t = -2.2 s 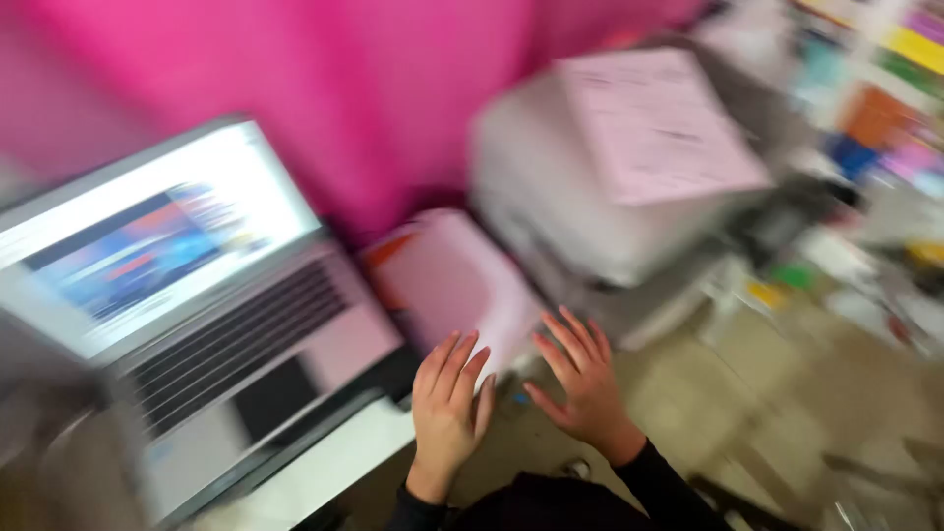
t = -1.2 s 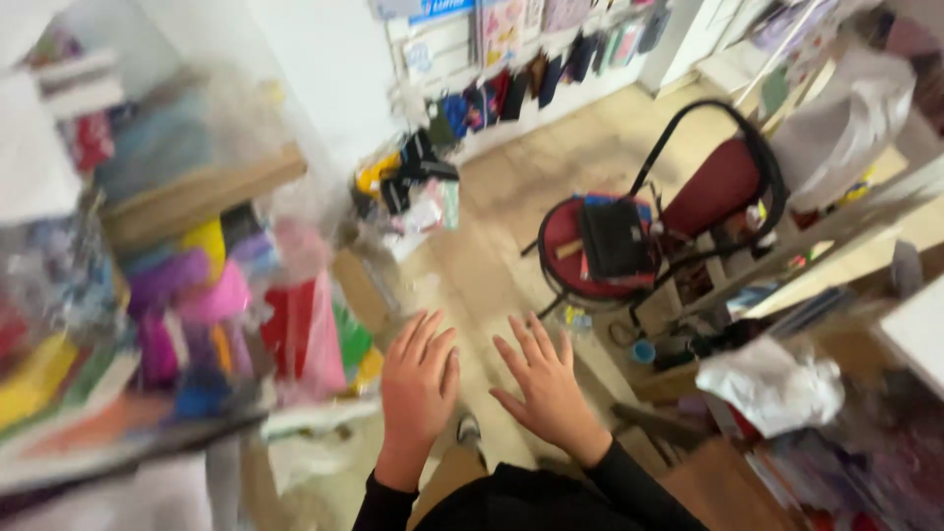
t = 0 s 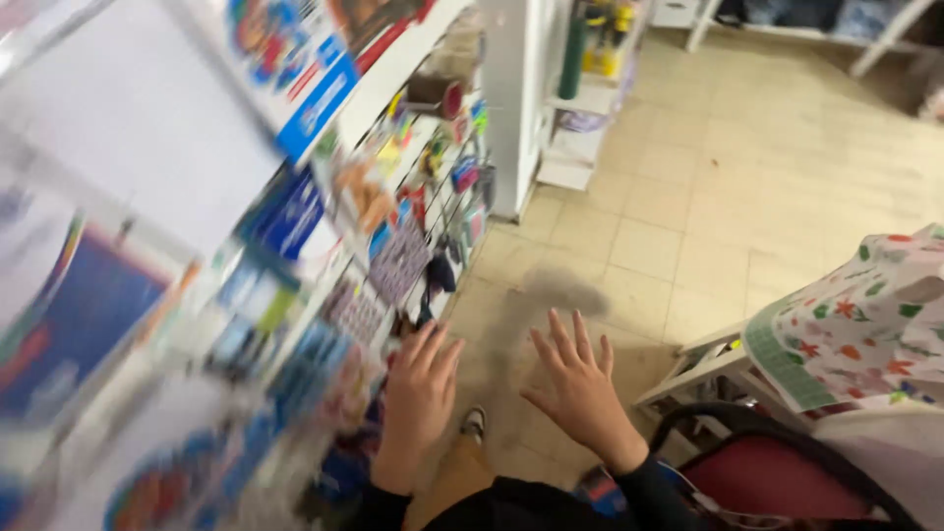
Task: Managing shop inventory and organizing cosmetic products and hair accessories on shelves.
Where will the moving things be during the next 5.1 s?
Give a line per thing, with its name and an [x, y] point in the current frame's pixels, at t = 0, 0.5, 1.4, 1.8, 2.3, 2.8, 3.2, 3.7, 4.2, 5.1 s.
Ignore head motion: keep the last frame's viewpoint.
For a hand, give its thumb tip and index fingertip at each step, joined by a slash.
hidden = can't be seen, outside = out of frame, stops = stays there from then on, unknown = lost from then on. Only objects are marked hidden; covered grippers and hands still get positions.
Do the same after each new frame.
left hand: [450, 363]/[462, 341] [579, 181]/[598, 162] [920, 67]/outside outside outside outside outside outside outside outside
right hand: [520, 394]/[531, 332] [592, 223]/[634, 186] [891, 123]/outside outside outside outside outside outside outside outside

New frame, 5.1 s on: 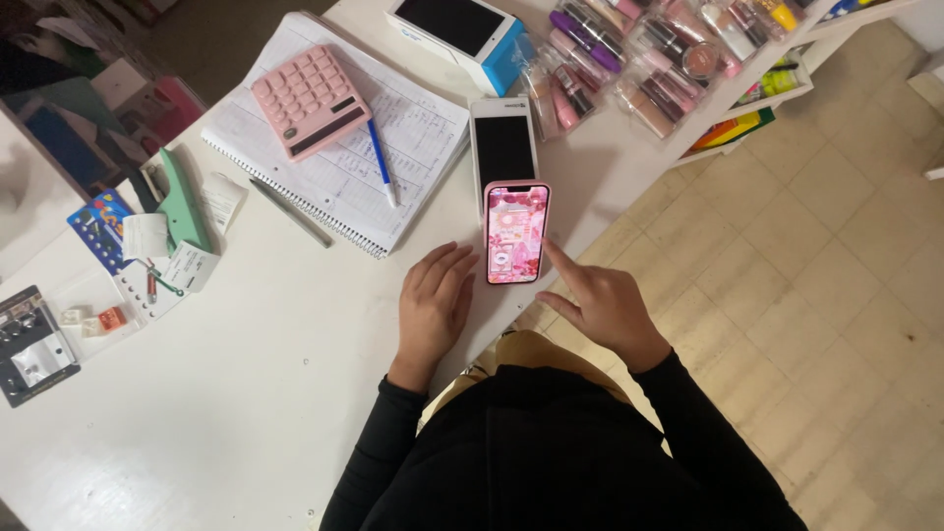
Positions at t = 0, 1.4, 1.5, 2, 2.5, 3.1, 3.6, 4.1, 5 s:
right hand: [541, 299]/[542, 240] [525, 300]/[521, 242] [524, 296]/[524, 237] [512, 290]/[507, 227] [507, 290]/[501, 228] [516, 282]/[521, 222] [515, 288]/[508, 240] [510, 299]/[500, 249] [516, 305]/[503, 270]

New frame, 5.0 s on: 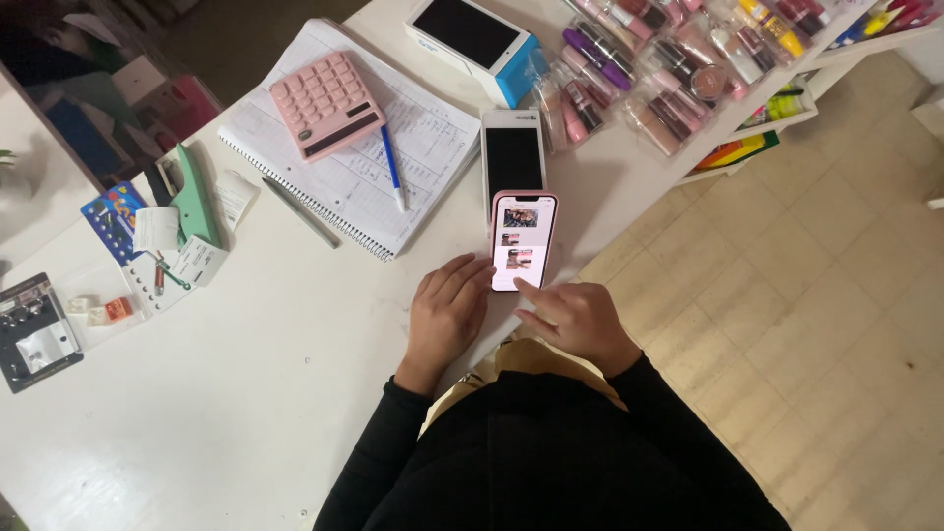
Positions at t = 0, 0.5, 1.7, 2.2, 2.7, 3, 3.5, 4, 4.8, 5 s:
right hand: [523, 312]/[512, 277] [527, 316]/[516, 281] [533, 308]/[526, 272] [528, 311]/[526, 260] [524, 319]/[517, 284] [518, 322]/[512, 292] [517, 323]/[508, 288] [514, 323]/[504, 283] [526, 319]/[519, 291] [524, 321]/[516, 290]

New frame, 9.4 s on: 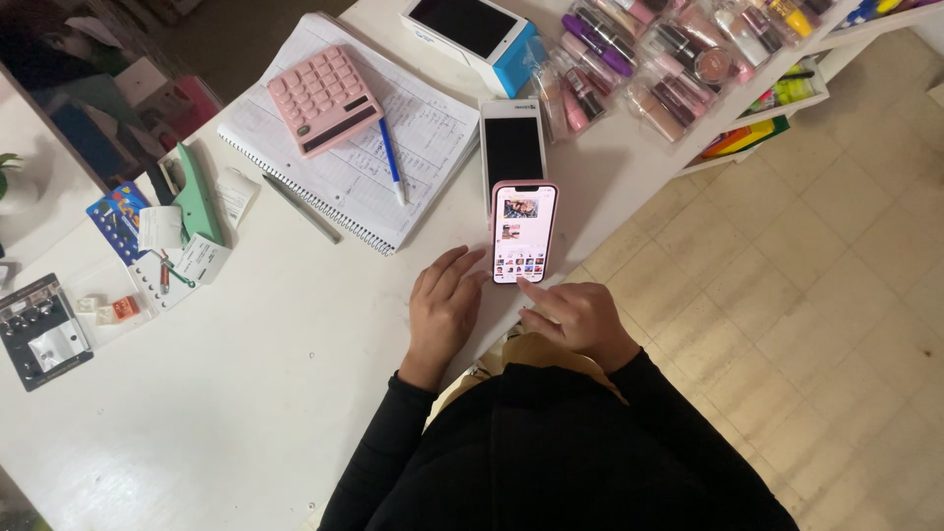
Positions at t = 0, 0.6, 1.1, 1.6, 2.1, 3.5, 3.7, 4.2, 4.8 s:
left hand: [482, 276]/[487, 277] [489, 276]/[490, 275] [482, 276]/[490, 272] [482, 275]/[488, 275] [480, 276]/[488, 272] [483, 277]/[488, 270] [483, 274]/[488, 270] [476, 269]/[479, 266] [454, 319]/[454, 309]
right hand: [524, 314]/[516, 280] [523, 320]/[513, 287] [516, 321]/[506, 279] [513, 325]/[504, 277] [506, 328]/[497, 276] [517, 323]/[511, 291] [522, 312]/[517, 284] [531, 301]/[525, 263] [471, 344]/[458, 325]

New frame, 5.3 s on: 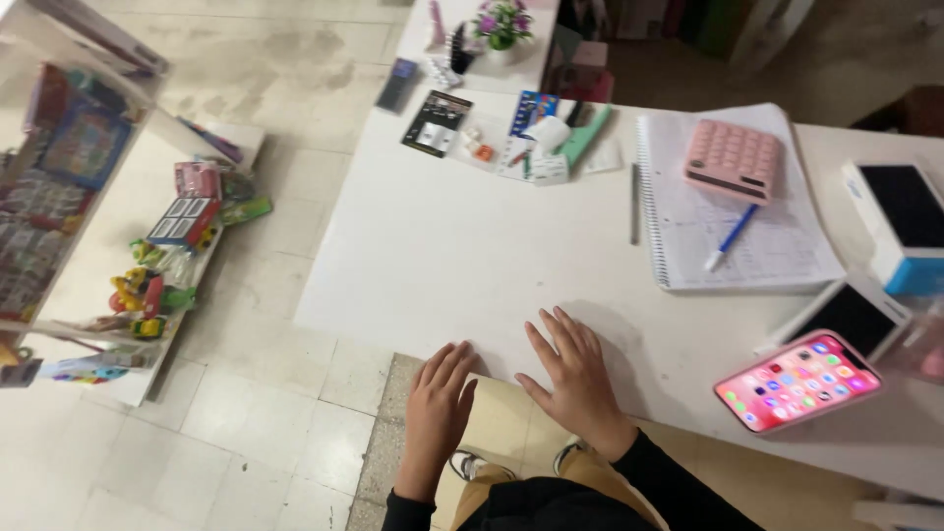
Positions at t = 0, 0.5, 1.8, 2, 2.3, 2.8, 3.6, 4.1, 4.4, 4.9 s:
left hand: [471, 379]/[475, 355] [248, 461]/[232, 436] [38, 251]/[6, 227] [50, 174]/[26, 149] [45, 74]/[24, 46] outside outside outside outside outside
right hand: [517, 373]/[527, 326] [292, 448]/[284, 394] [70, 248]/[60, 209] [75, 171]/[76, 131] [74, 82]/[83, 46] outside outside outside outside outside

